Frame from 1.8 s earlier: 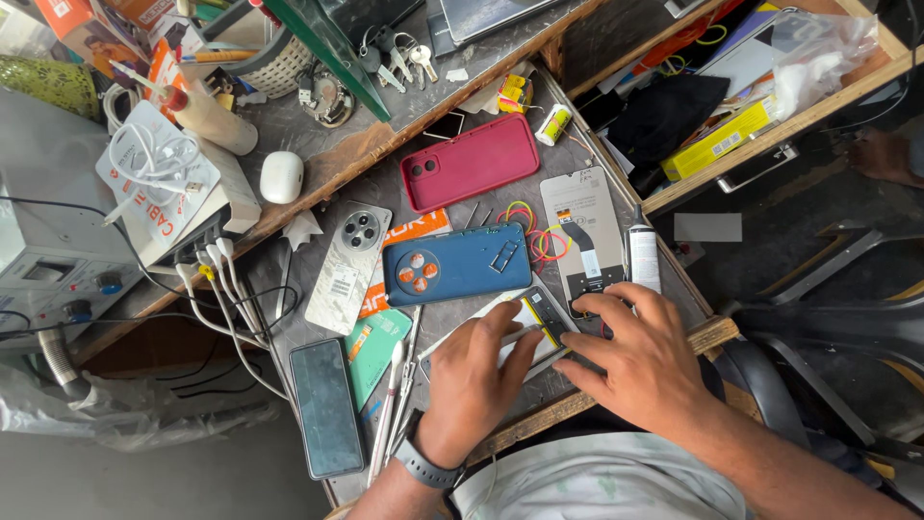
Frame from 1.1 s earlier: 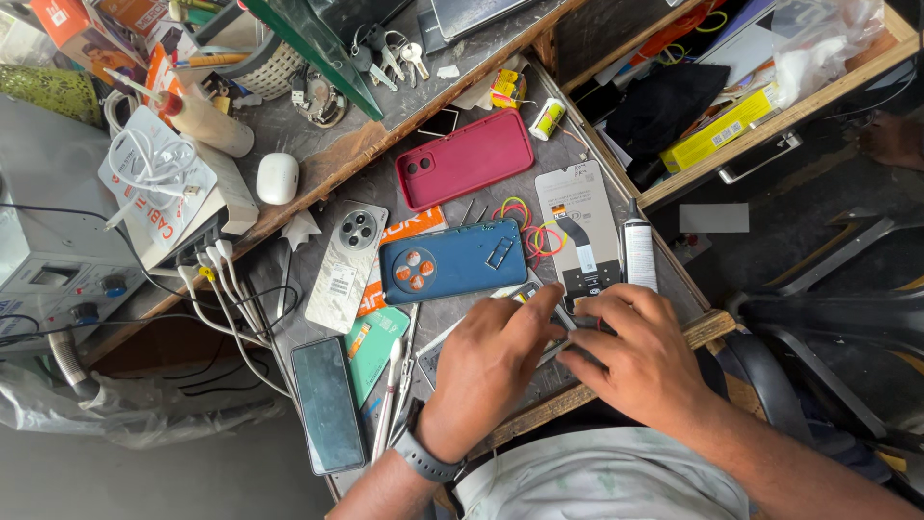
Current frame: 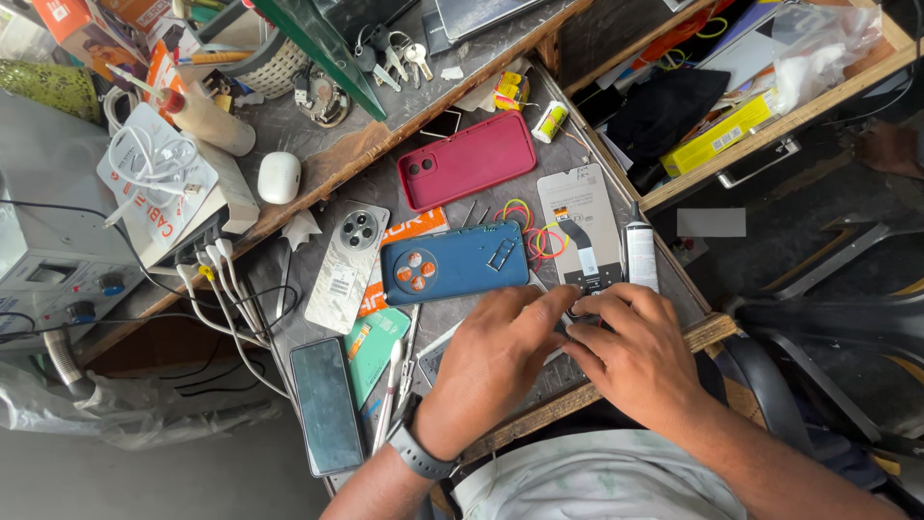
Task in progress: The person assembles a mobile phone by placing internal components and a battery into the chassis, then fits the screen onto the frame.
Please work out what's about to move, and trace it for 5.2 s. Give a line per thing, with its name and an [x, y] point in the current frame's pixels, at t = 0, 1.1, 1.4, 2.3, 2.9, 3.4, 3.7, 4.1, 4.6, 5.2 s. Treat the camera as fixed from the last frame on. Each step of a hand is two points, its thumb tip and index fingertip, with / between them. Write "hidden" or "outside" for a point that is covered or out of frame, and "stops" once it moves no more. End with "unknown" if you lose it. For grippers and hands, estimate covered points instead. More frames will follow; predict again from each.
silver precision screwdriver: [557, 339] [444, 271] [510, 323] [541, 363] [534, 345] [542, 343] [565, 340] hidden hidden hidden
left hand: [542, 341]/[576, 292] [460, 269]/[436, 235] [527, 331]/[497, 284] [560, 368]/[540, 345] [553, 350]/[529, 317] [561, 349]/[543, 318] [564, 354]/[558, 318] [560, 368]/[583, 328] [560, 373]/[581, 321] [548, 371]/[585, 320]
right hand: [570, 354]/[575, 333] [573, 354]/[576, 327] [584, 346]/[590, 315] [595, 339]/[588, 324] [564, 363]/[570, 327] [568, 360]/[571, 326] [570, 358]/[573, 328] stops

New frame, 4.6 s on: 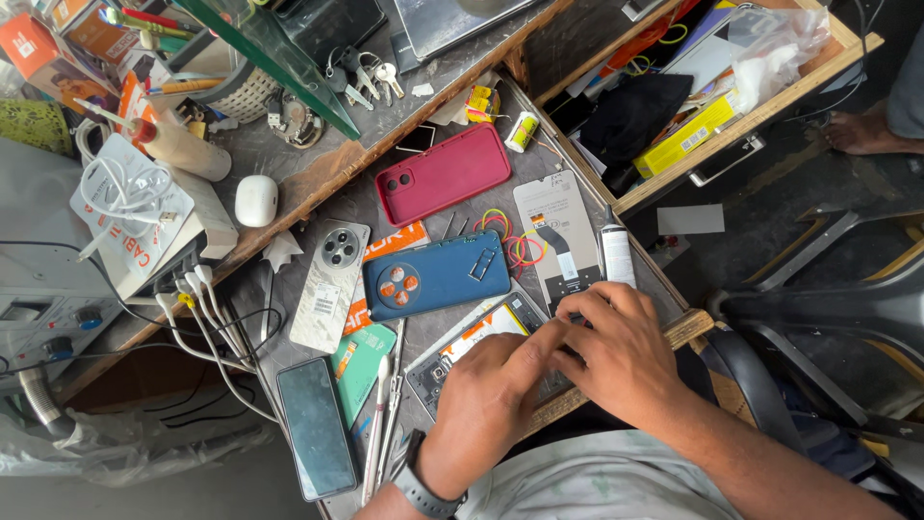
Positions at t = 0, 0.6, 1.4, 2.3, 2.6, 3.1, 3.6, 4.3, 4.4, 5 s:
silver precision screwdriver: hidden hidden hidden [480, 412] [430, 317] [429, 298] [421, 307] [439, 335] [455, 346] [472, 357]
left hand: [544, 377]/[559, 324] [532, 375]/[565, 322] [556, 379]/[563, 331] [479, 402]/[484, 359] [438, 317]/[420, 290] [435, 298]/[415, 277] [430, 308]/[404, 286] [444, 336]/[423, 306] [456, 349]/[438, 317] [478, 360]/[462, 332]
right hand: [556, 357]/[562, 338] [554, 358]/[560, 334] [559, 357]/[563, 337] [503, 421]/[505, 395] [517, 389]/[519, 362] [514, 375]/[516, 349] [515, 369]/[514, 346] [528, 356]/[532, 332] [530, 356]/[536, 330] [545, 350]/[544, 341]

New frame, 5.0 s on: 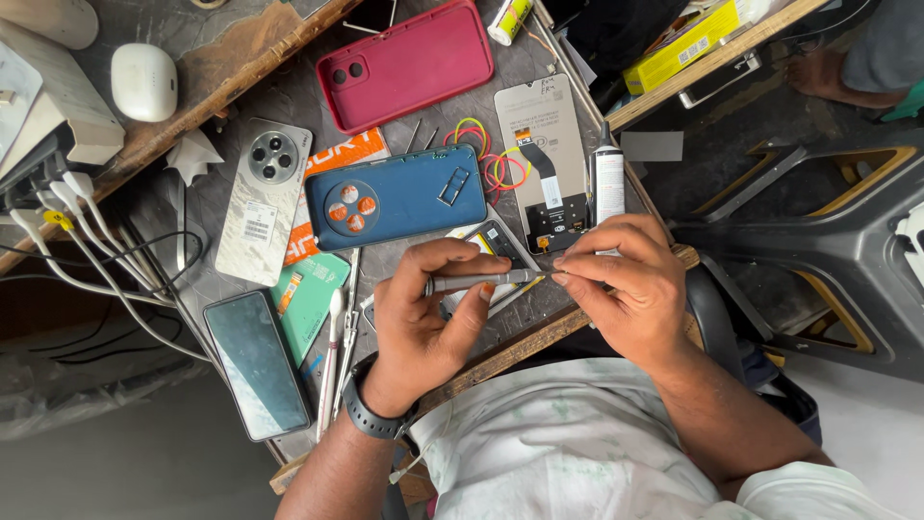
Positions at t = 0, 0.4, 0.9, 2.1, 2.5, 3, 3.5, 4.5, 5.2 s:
silver precision screwdriver: [479, 280] [483, 280] [465, 255] hidden hidden hidden hidden hidden hidden
left hand: [485, 284]/[468, 249] [498, 278]/[472, 251] [481, 251]/[461, 228] [516, 218]/[539, 164] [524, 236]/[532, 172] [515, 235]/[539, 168] [512, 228]/[540, 168] [519, 233]/[549, 170] [522, 240]/[546, 169]
right hand: [556, 273]/[560, 262] [551, 277]/[559, 257] [531, 296]/[536, 273] [542, 292]/[546, 273] [542, 294]/[546, 275] [541, 298]/[545, 278] stops

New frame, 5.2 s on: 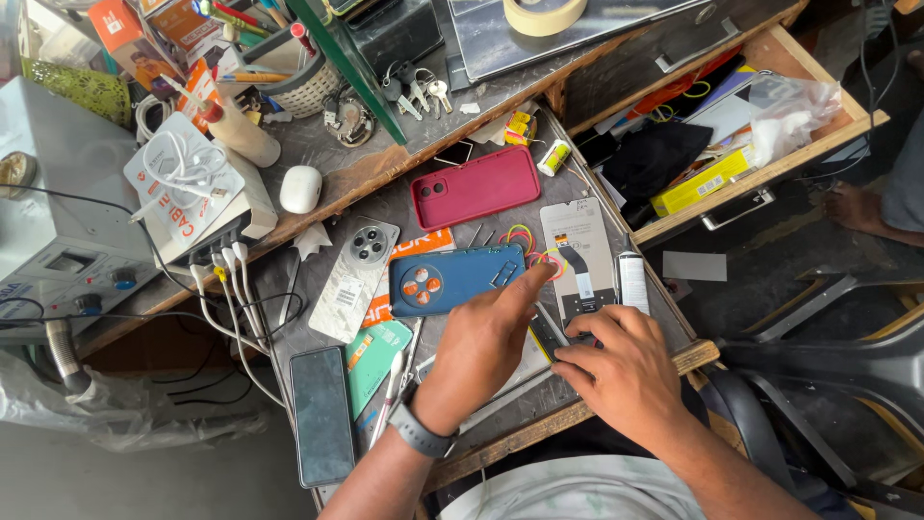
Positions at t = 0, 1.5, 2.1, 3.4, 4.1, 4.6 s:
silver precision screwdriver: hidden [434, 334] [435, 369] [452, 395] [450, 400] [450, 378]
left hand: [533, 314]/[548, 261] [453, 336]/[418, 299] [455, 371]/[418, 335] [479, 387]/[431, 372] [476, 393]/[427, 383] [478, 377]/[440, 343]
right hand: [558, 373]/[562, 358] [521, 357]/[511, 316] [515, 351]/[509, 338] [508, 356]/[503, 345] [509, 358]/[503, 347] [512, 365]/[502, 351]

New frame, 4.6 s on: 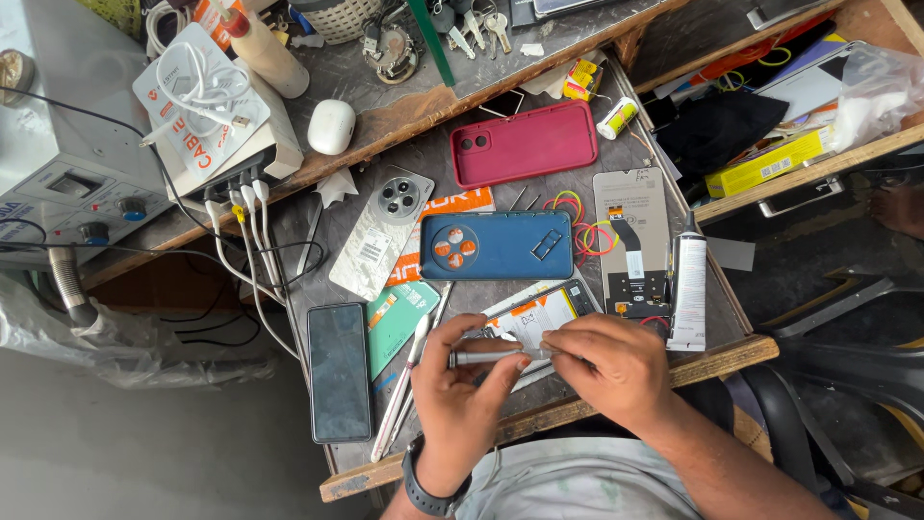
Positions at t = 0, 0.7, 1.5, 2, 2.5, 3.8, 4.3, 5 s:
silver precision screwdriver: [491, 357] [418, 344] [461, 325] hidden hidden [489, 368] [481, 364] [468, 360]
left hand: [521, 359]/[483, 318] [446, 331]/[410, 308] [466, 337]/[453, 292] [456, 340]/[460, 291] [471, 339]/[476, 283] [508, 374]/[462, 339] [503, 367]/[457, 334] [486, 360]/[440, 328]
right hand: [558, 349]/[552, 335] [518, 391]/[514, 385] [515, 391]/[512, 386] [515, 394]/[509, 385] [517, 386]/[513, 376] [558, 345]/[566, 328] [558, 364]/[563, 342] [563, 363]/[566, 345]

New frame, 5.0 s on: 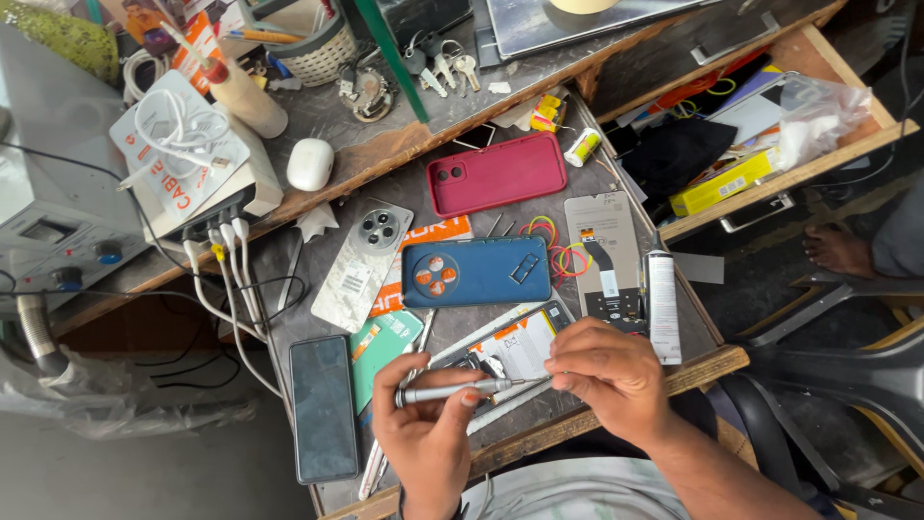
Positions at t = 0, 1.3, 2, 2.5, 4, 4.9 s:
silver precision screwdriver: [455, 390] [466, 401] [468, 406] [437, 400] [454, 416] [412, 413]
left hand: [472, 388]/[424, 359] [485, 403]/[437, 369] [493, 406]/[444, 378] [458, 392]/[416, 368] [476, 417]/[431, 392] [434, 407]/[388, 385]
right hand: [547, 387]/[549, 369] [557, 392]/[554, 378] [553, 389]/[553, 376] [551, 381]/[548, 365] [537, 397]/[531, 385] [527, 391]/[520, 371]

